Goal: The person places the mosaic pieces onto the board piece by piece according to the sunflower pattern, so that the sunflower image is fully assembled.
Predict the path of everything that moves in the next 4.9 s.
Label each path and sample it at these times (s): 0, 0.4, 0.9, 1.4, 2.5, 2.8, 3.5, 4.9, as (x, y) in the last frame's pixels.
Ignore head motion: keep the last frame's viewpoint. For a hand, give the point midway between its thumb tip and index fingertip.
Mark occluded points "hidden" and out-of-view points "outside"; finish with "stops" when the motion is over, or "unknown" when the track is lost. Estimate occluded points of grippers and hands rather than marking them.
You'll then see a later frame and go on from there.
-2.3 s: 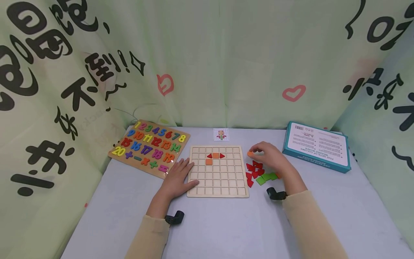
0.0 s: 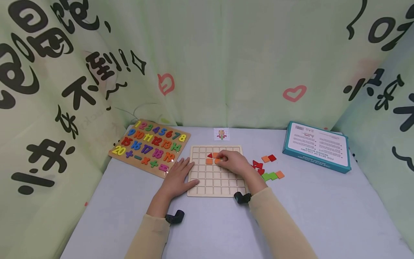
orange square mosaic tile: (280, 175) (280, 175) (280, 175) (280, 175) (280, 175) (280, 175) (281, 174) (241, 160)
right hand: (222, 160) (223, 160) (223, 160) (226, 159) (282, 172) (281, 173) (282, 172) (244, 159)

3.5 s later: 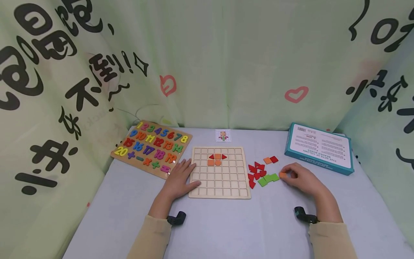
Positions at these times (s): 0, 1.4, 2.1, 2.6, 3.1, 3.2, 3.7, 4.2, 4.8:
orange square mosaic tile: (283, 176) (242, 161) (228, 162) stops
right hand: (284, 174) (245, 161) (232, 161) (230, 162) (229, 162) (229, 162) (229, 161) (236, 156) (255, 157)

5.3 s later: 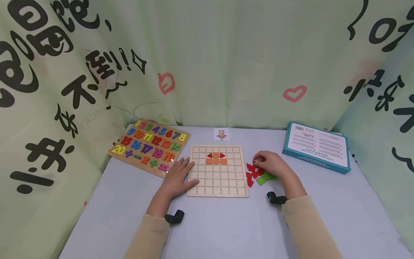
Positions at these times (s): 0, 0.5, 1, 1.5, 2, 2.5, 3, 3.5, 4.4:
red triangle mosaic tile: (255, 163) (255, 163) (255, 162) (251, 159) (238, 161) (223, 163) (214, 165) (211, 166) (210, 167)
right hand: (258, 162) (257, 161) (257, 161) (253, 160) (241, 161) (227, 163) (218, 165) (215, 166) (214, 167)

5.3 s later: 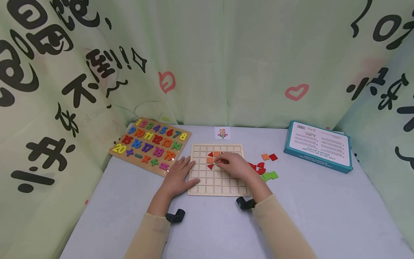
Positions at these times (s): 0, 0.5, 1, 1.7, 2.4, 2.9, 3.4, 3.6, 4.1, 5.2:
orange square mosaic tile: (265, 157) (265, 157) (265, 157) (265, 156) (266, 158) (265, 157) (255, 158) (249, 159) (232, 163) (218, 167)
right hand: (222, 163) (251, 155) (268, 154) (270, 156) (270, 158) (270, 158) (260, 158) (254, 160) (238, 163) (224, 166)

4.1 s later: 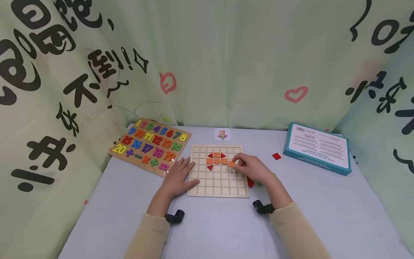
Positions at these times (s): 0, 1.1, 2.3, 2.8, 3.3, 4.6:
orange square mosaic tile: (232, 164) (218, 168) stops
right hand: (237, 164) (224, 167) (223, 167) (223, 166) (234, 163) (254, 163)

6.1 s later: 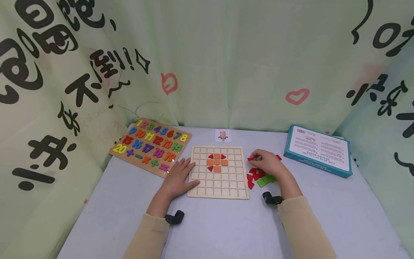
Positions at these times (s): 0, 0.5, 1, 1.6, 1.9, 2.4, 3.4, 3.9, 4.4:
red triangle mosaic tile: (250, 160) (241, 161) (231, 164) (226, 166) stops
right hand: (254, 161) (244, 162) (235, 164) (230, 167) (229, 168) (229, 169) (228, 168) (242, 162) (267, 167)

